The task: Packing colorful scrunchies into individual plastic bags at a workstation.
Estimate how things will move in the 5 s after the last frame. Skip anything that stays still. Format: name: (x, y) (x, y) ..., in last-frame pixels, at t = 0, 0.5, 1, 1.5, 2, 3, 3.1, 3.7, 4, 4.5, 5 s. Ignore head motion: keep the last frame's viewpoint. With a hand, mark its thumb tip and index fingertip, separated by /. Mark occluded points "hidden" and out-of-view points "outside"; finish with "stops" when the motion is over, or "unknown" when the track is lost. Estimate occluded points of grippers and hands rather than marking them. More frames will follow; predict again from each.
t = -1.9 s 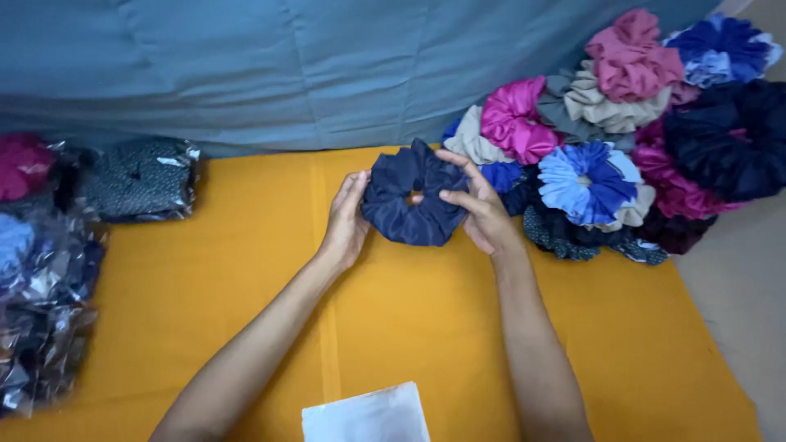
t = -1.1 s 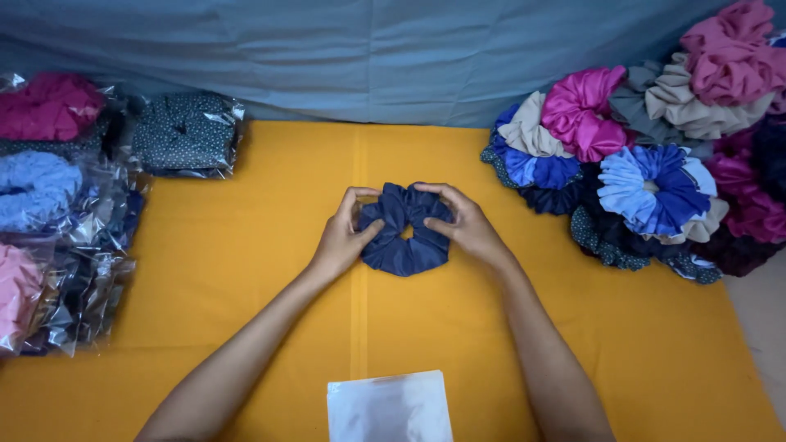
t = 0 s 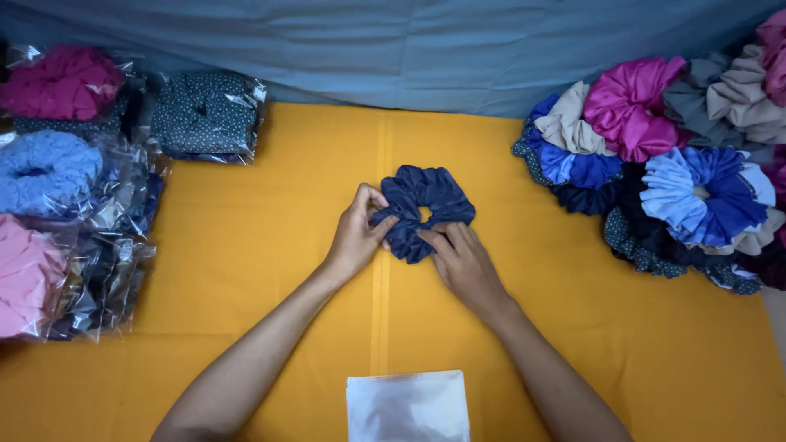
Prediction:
navy blue scrunchie: (424, 214) (424, 208) (424, 208) (423, 206) (422, 205) (421, 199) (421, 199) (425, 196) (420, 204) stops
left hand: (395, 218)/(384, 205) (422, 259)/(424, 229) (411, 248)/(408, 238) (409, 254)/(410, 234) (403, 246)/(411, 243) (413, 243)/(411, 240) (419, 243)/(417, 237) (403, 234)/(402, 230) (420, 246)/(410, 245) (401, 239)/(401, 233) (410, 242)/(411, 236)
right hand: (436, 250)/(421, 237) (447, 238)/(439, 236) (451, 245)/(445, 241) (432, 248)/(424, 238) (449, 244)/(450, 238) (431, 252)/(440, 231) (420, 252)/(429, 233) (455, 229)/(451, 229) (427, 255)/(437, 228) (460, 231)/(458, 233) (421, 255)/(426, 229)

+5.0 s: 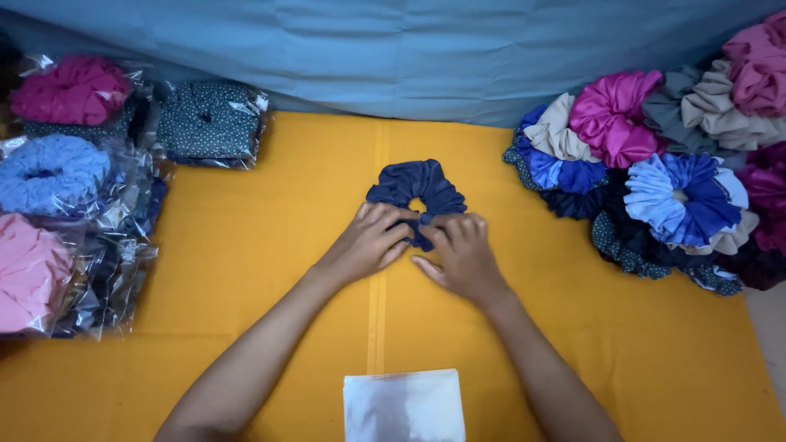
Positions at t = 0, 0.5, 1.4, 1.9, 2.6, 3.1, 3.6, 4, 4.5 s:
left hand: (407, 244)/(408, 238) (399, 234)/(400, 231) (392, 234)/(400, 217) (408, 241)/(407, 239) (395, 239)/(405, 229) (402, 238)/(401, 228) (397, 237)/(407, 231) (410, 248)/(413, 235) (397, 241)/(404, 240)
right hand: (418, 257)/(423, 231) (453, 231)/(448, 231) (433, 238)/(434, 236) (434, 252)/(443, 233) (457, 226)/(461, 232) (424, 245)/(420, 236) (452, 227)/(461, 231) (415, 253)/(416, 234) (457, 235)/(453, 237)

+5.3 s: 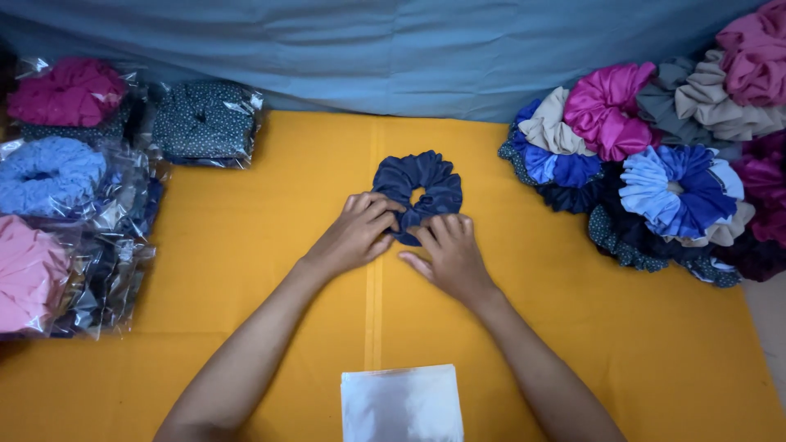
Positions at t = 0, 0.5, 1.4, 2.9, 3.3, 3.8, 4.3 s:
left hand: (392, 237)/(393, 229) (392, 233)/(391, 226) (392, 233)/(392, 223) (384, 229)/(392, 227) (403, 250)/(398, 233) (387, 231)/(390, 228) (400, 245)/(403, 214)
right hand: (405, 254)/(414, 234) (442, 234)/(440, 237) (427, 237)/(427, 236) (458, 225)/(457, 223) (414, 257)/(422, 236) (455, 228)/(451, 226) (410, 250)/(411, 233)

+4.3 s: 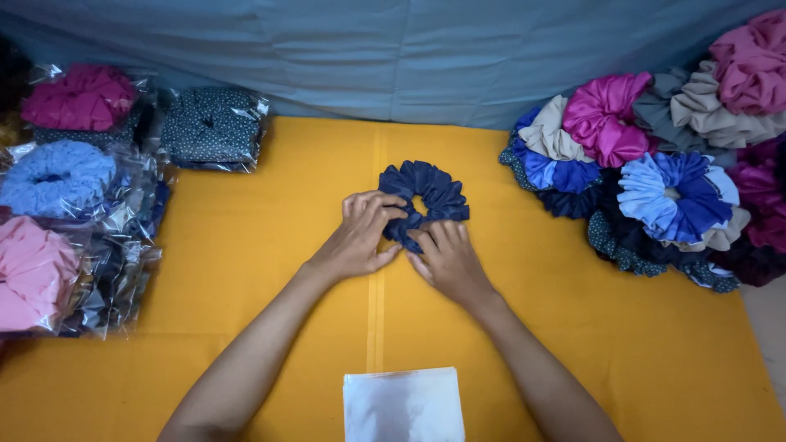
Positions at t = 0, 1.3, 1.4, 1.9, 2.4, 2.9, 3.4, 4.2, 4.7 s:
left hand: (401, 249)/(404, 218) (398, 245)/(402, 229) (399, 243)/(401, 232) (386, 244)/(403, 234) (392, 233)/(403, 225) (406, 254)/(408, 224) (396, 237)/(404, 232) (418, 253)/(423, 240) (415, 249)/(410, 241)
right hand: (412, 254)/(412, 237) (435, 249)/(439, 248) (443, 247)/(443, 246) (438, 249)/(445, 237) (442, 243)/(440, 243) (416, 265)/(428, 246) (442, 245)/(435, 246) (429, 244)/(422, 210) (442, 243)/(436, 204)

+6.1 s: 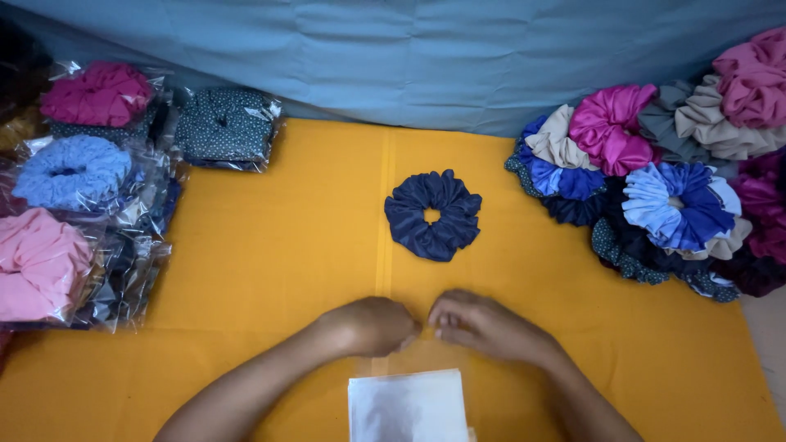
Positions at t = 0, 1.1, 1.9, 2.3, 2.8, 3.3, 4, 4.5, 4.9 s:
navy blue scrunchie: (431, 216) (451, 217) (522, 247) (505, 270) (437, 318) (433, 309) (436, 282) (437, 269) (432, 248)
clear plastic bag: (415, 378) (400, 275) (419, 233) (415, 236) (415, 230) (416, 227) (424, 211) stops
left hand: (389, 338)/(393, 347) (376, 229)/(376, 235) (396, 199)/(405, 196) (409, 268)/(410, 259) (414, 257)/(421, 251) (406, 263)/(435, 253) (408, 254)/(444, 241) (400, 258)/(443, 241) (396, 260)/(444, 240)
right hand: (435, 331)/(435, 332) (455, 210)/(429, 204) (529, 236)/(515, 210) (504, 257)/(496, 227) (434, 304)/(416, 290) (433, 292)/(420, 273) (442, 263)/(443, 242) (417, 293)/(424, 256) (414, 269)/(419, 239)

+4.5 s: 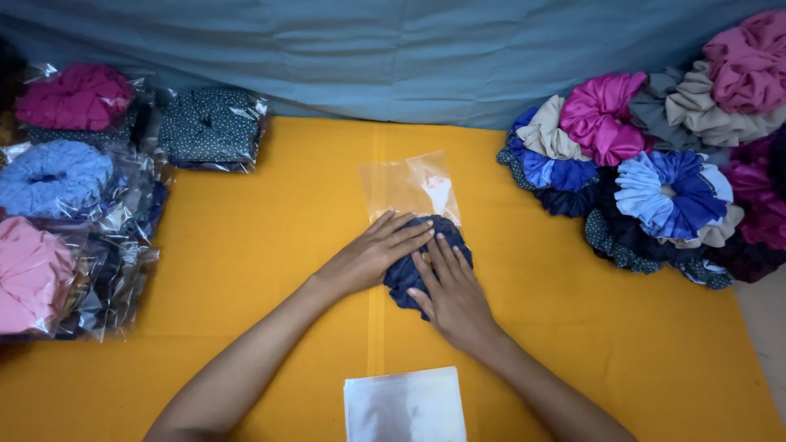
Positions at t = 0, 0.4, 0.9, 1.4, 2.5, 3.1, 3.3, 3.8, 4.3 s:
navy blue scrunchie: (426, 264) (422, 243) (412, 216) (407, 210) (401, 197) (405, 203) (405, 202) (408, 201) (411, 204)
left hand: (390, 254)/(431, 236) (386, 257)/(432, 235) (388, 258)/(430, 232) (390, 253)/(428, 227) (387, 254)/(425, 233) (385, 263)/(429, 243) (399, 263)/(433, 234) (419, 184)/(434, 180) (425, 213)/(443, 188)
right hand: (407, 289)/(413, 251) (404, 265)/(409, 235) (403, 240)/(402, 198) (395, 243)/(384, 213) (388, 230)/(370, 192) (381, 225)/(370, 191) (376, 221)/(370, 185) (376, 224)/(379, 200) (385, 262)/(389, 232)

